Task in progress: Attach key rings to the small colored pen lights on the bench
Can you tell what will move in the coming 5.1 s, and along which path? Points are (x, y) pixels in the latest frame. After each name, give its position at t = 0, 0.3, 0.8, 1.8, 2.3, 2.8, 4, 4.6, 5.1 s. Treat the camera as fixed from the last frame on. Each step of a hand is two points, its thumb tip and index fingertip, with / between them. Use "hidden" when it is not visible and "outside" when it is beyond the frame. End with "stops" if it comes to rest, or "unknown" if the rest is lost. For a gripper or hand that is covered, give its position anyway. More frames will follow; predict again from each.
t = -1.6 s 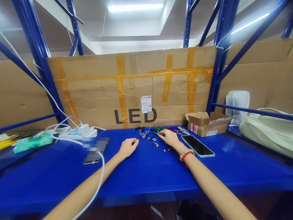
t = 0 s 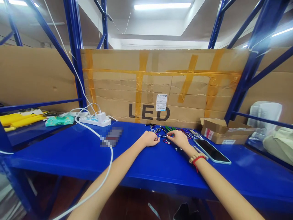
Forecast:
red pen light: hidden hidden (156, 134) (156, 135) (158, 137) (158, 136) (168, 137) (163, 131) (163, 130)
left hand: (159, 138)/(154, 143) (159, 137)/(155, 142) (158, 135)/(153, 139) (157, 134)/(156, 139) (158, 137)/(157, 140) (158, 137)/(156, 140) (157, 134)/(154, 138) (163, 131)/(161, 136) (162, 131)/(160, 136)
right hand: (168, 136)/(167, 136) (163, 131)/(161, 131) (158, 133)/(157, 133) (158, 133)/(158, 134) (160, 135)/(160, 138) (159, 135)/(161, 142) (167, 139)/(167, 138) (163, 130)/(161, 132) (163, 129)/(161, 132)

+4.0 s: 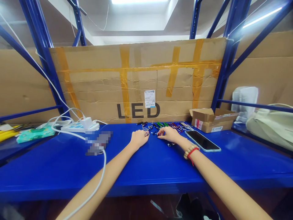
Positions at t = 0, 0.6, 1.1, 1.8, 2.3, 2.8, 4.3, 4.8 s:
red pen light: (159, 134) (153, 129) (153, 128) (153, 129) (153, 133) stops
silver key ring: (146, 134) (149, 132) (148, 130) (144, 128) (146, 129) (149, 129) hidden (149, 131)
left hand: (148, 133)/(145, 138) (153, 129)/(152, 135) (152, 129)/(151, 135) (148, 125)/(148, 131) unknown
right hand: (158, 137)/(159, 136) (152, 128)/(151, 130) (153, 128)/(152, 130) (151, 130)/(152, 130) (150, 135)/(150, 133) (153, 132)/(149, 131) (155, 133)/(149, 135) (154, 131)/(149, 134)

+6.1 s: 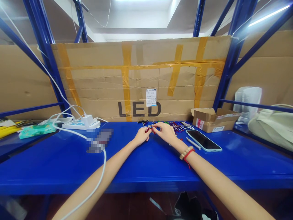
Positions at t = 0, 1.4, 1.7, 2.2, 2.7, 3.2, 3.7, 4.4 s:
red pen light: (147, 130) (146, 129) (146, 129) (146, 131) (148, 132) (148, 131) (170, 122) (159, 126)
left hand: (152, 129)/(152, 134) (151, 126)/(148, 134) (151, 126)/(148, 135) (149, 132)/(147, 137) (149, 133)/(147, 138) (147, 133)/(146, 134) stops
right hand: (153, 128)/(152, 128) (152, 131)/(154, 136) (152, 131)/(154, 136) (152, 127)/(151, 129) (151, 133)/(148, 124) (150, 132)/(149, 131) (167, 121)/(167, 121) (159, 127)/(156, 126)

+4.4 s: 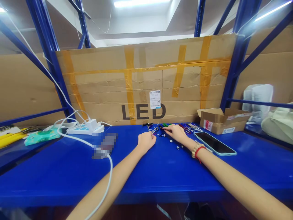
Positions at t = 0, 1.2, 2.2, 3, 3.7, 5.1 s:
left hand: (153, 136)/(152, 139) (151, 135)/(154, 134) (156, 136)/(157, 135) (158, 138)/(159, 137) (159, 138)/(159, 139) (159, 139)/(158, 139)
right hand: (165, 130)/(162, 129) (164, 137)/(161, 136) (171, 128)/(166, 127) (173, 125)/(169, 124) (171, 128)/(168, 128) (170, 130)/(167, 130)

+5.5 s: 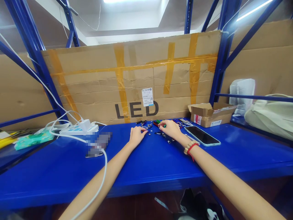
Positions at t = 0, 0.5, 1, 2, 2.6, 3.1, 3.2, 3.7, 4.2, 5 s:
black pen light: hidden hidden hidden hidden (143, 123) (147, 129) (147, 129) (147, 130) (146, 130) (134, 126)
left hand: (148, 130)/(147, 132) (149, 130)/(150, 130) (144, 127)/(145, 124) (146, 126)/(147, 128) (144, 124)/(146, 121) (151, 132)/(152, 128) (152, 132)/(152, 128) (152, 131)/(152, 128) (151, 131)/(150, 128) (135, 124)/(138, 124)
right hand: (161, 126)/(159, 126) (160, 127)/(157, 127) (151, 137)/(148, 134) (155, 137)/(152, 136) (153, 136)/(151, 137) (152, 126)/(150, 125) (152, 126)/(150, 125) (151, 127)/(151, 127) (151, 129)/(150, 128) (167, 121)/(164, 120)

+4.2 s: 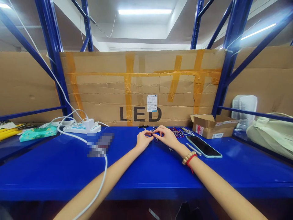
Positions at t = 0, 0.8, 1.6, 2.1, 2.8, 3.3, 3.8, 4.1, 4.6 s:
black pen light: (148, 134) (137, 130) (143, 132) (136, 131) (150, 135) (146, 134) stops
left hand: (153, 137)/(153, 133) (138, 128)/(141, 128) (146, 133)/(148, 133) (139, 130)/(141, 130) (152, 137)/(157, 135) (147, 138)/(152, 136) (148, 136)/(152, 137) (150, 136)/(154, 137) (146, 138)/(152, 136)
right hand: (154, 134)/(153, 134) (170, 128)/(167, 127) (163, 140)/(162, 140) (162, 134)/(160, 134) (149, 142)/(148, 137) (147, 141)/(147, 135) (154, 139)/(151, 139) (155, 140)/(154, 141) (151, 132)/(148, 130)

